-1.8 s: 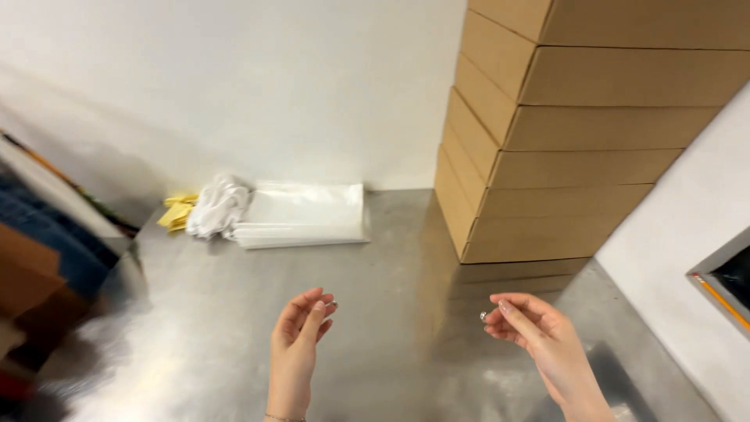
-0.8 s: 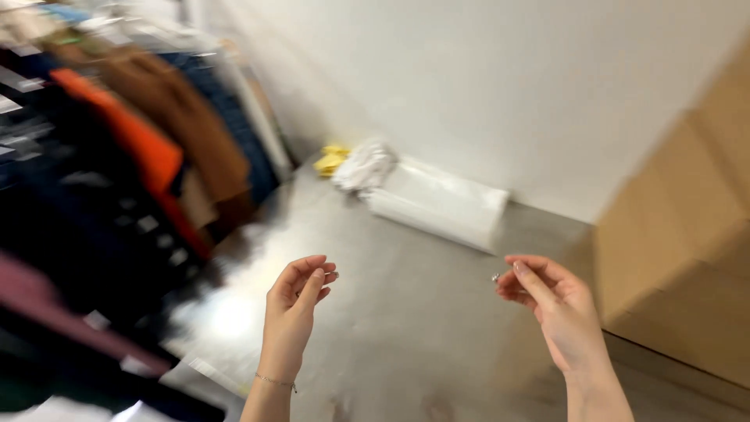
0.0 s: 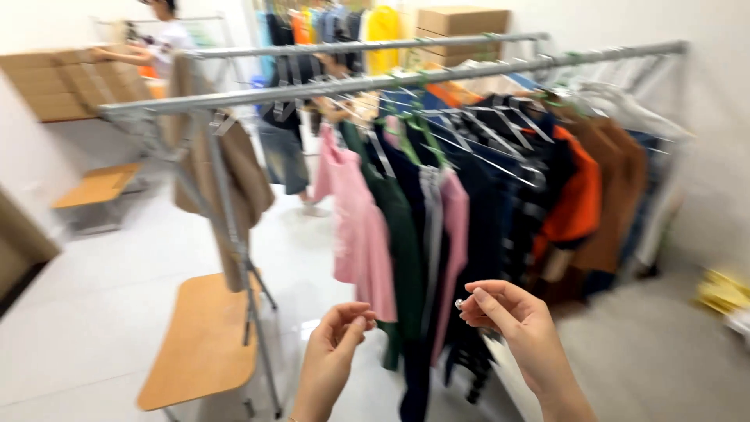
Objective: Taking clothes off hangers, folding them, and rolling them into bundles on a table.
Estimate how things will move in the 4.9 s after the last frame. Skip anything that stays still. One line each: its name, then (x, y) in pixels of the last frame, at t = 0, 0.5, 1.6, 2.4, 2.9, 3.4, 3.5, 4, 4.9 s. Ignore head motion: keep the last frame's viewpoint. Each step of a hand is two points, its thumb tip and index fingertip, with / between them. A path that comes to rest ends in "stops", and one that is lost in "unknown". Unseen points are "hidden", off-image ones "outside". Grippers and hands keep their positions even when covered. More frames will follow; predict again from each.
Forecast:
pink embroidered T-shirt: (355, 223) (355, 223) (266, 236) (237, 344) (233, 296) (250, 330) (271, 354) outside outside
silver wire hanger: hidden (344, 133) (262, 185) (346, 209) (264, 190) (269, 175) stops
left hand: (362, 319)/(369, 309) (308, 231)/(315, 225) (290, 216)/(282, 234) (234, 328)/(241, 343) (207, 276)/(212, 270) (227, 300)/(234, 289) (237, 320)/(247, 310) (266, 395)/(281, 383) outside
right hand: (480, 293)/(466, 290) (372, 151)/(373, 142) (263, 197)/(260, 191) (283, 179)/(276, 186) (245, 158)/(246, 148) (250, 301)/(249, 297) (267, 335)/(274, 329) (297, 410)/(314, 414) outside

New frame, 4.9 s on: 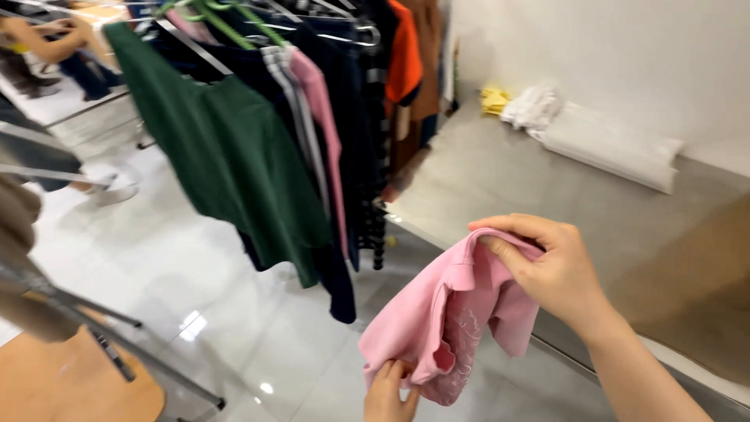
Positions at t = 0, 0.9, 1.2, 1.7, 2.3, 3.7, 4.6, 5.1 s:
pink embroidered T-shirt: (451, 316) (618, 368) (601, 289) (558, 251) (551, 275) (555, 270) stops
left hand: (415, 385)/(411, 372) (487, 229)/(493, 229) (515, 179)/(511, 177) (514, 176)/(498, 179) (449, 177)/(438, 182) (468, 282)/(466, 276) (451, 209)/(435, 215) (455, 194)/(441, 197)
right hand: (490, 238)/(476, 233) outside outside (652, 239)/(666, 255) outside (597, 373)/(610, 359) (656, 316)/(661, 307) (599, 272)/(616, 257)

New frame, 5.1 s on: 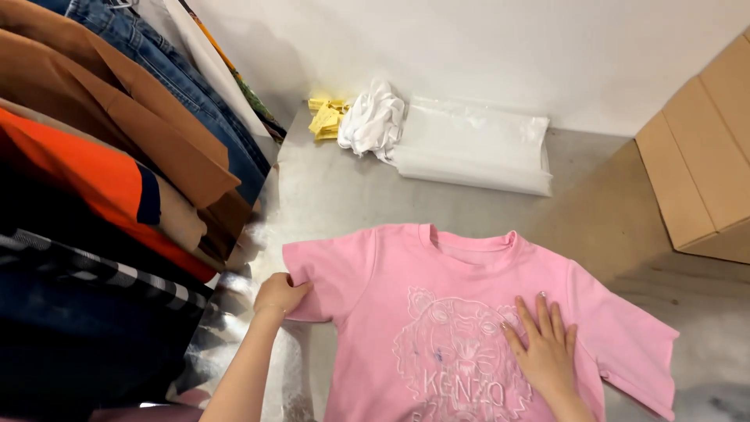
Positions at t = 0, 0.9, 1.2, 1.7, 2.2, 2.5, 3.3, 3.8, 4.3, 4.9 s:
pink embroidered T-shirt: (463, 334) (483, 330) (476, 326) (463, 330) (448, 307) (447, 304) (456, 317) (451, 321) (448, 316) (455, 317)
left hand: (311, 285)/(294, 294) (413, 288)/(413, 264) (406, 283)/(403, 255) (394, 279)/(390, 254) (492, 291)/(476, 284) (486, 281)/(476, 288) (478, 294)/(463, 277) (488, 325)/(500, 324) (527, 352)/(499, 279) (458, 280)/(458, 277)
right hand: (507, 328)/(519, 296) (617, 341)/(657, 365) (637, 316)/(653, 326) (521, 318)/(530, 306) (526, 240)/(529, 243) (524, 241)/(544, 253) (538, 260)/(544, 233) (553, 306)/(566, 294) (519, 279)/(522, 253) (561, 299)/(582, 271)

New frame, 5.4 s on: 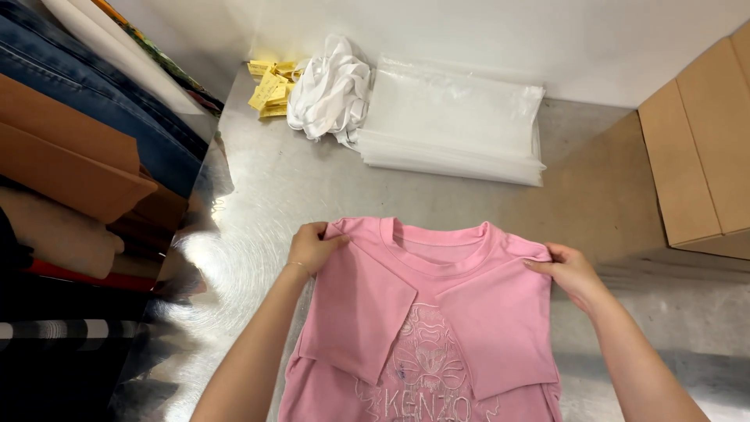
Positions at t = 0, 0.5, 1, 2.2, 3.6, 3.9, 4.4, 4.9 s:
pink embroidered T-shirt: (425, 322) (425, 346) (428, 352) (425, 379) (419, 396) (434, 417) outside (500, 384)
left hand: (350, 241)/(338, 230) (338, 274)/(332, 277) (317, 307)/(334, 296) (320, 323)/(332, 312) (333, 381)/(340, 363) (341, 419)/(326, 366) outside (513, 396)/(469, 357)
right hand: (521, 265)/(527, 246) (542, 305)/(543, 297) (556, 327)/(533, 321) (540, 344)/(531, 327) outside/(508, 391) outside (445, 411)/(429, 397) (492, 398)/(483, 416)

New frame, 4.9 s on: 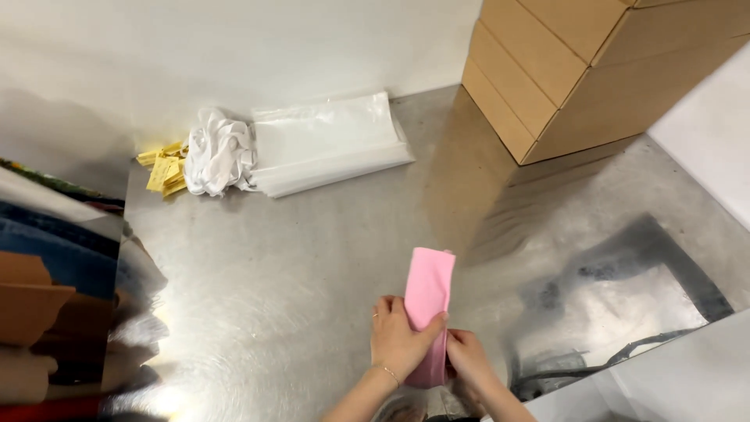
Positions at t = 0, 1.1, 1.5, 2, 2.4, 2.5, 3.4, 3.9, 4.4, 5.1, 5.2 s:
pink embroidered T-shirt: (429, 311) (463, 157) (463, 103) (467, 89) (464, 96) stops
left hand: (443, 316)/(408, 308) (478, 151)/(470, 131) (474, 92)/(468, 78) (485, 106)/(475, 93) (404, 173)/(404, 148) (385, 196)/(385, 168) unknown
right hand: (442, 333)/(440, 351) (469, 223)/(470, 196) (471, 154)/(471, 134) (472, 148)/(477, 123) (478, 125)/(490, 96) (478, 114)/(478, 95) outside unknown

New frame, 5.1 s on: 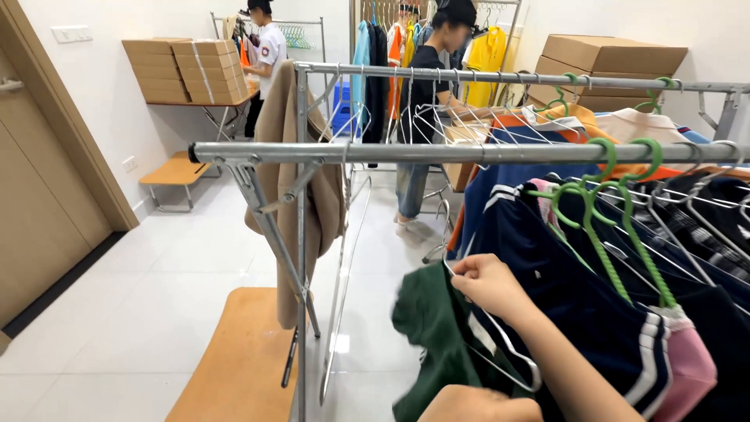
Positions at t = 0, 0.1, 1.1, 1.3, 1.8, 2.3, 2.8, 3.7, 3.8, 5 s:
dark green top: (443, 340) (438, 339) (391, 402) outside outside outside outside outside outside outside
silver wire hanger: (492, 334) (490, 333) (383, 314) (363, 308) (318, 386) (318, 386) (318, 386) hidden hidden hidden
left hand: outside (502, 404)/(486, 413) (396, 397)/(397, 399) (392, 420)/(391, 420) outside outside outside outside outside outside
right hand: (459, 282)/(448, 282) (461, 284)/(451, 287) (385, 248)/(391, 254) (356, 251)/(363, 239) outside outside outside unknown

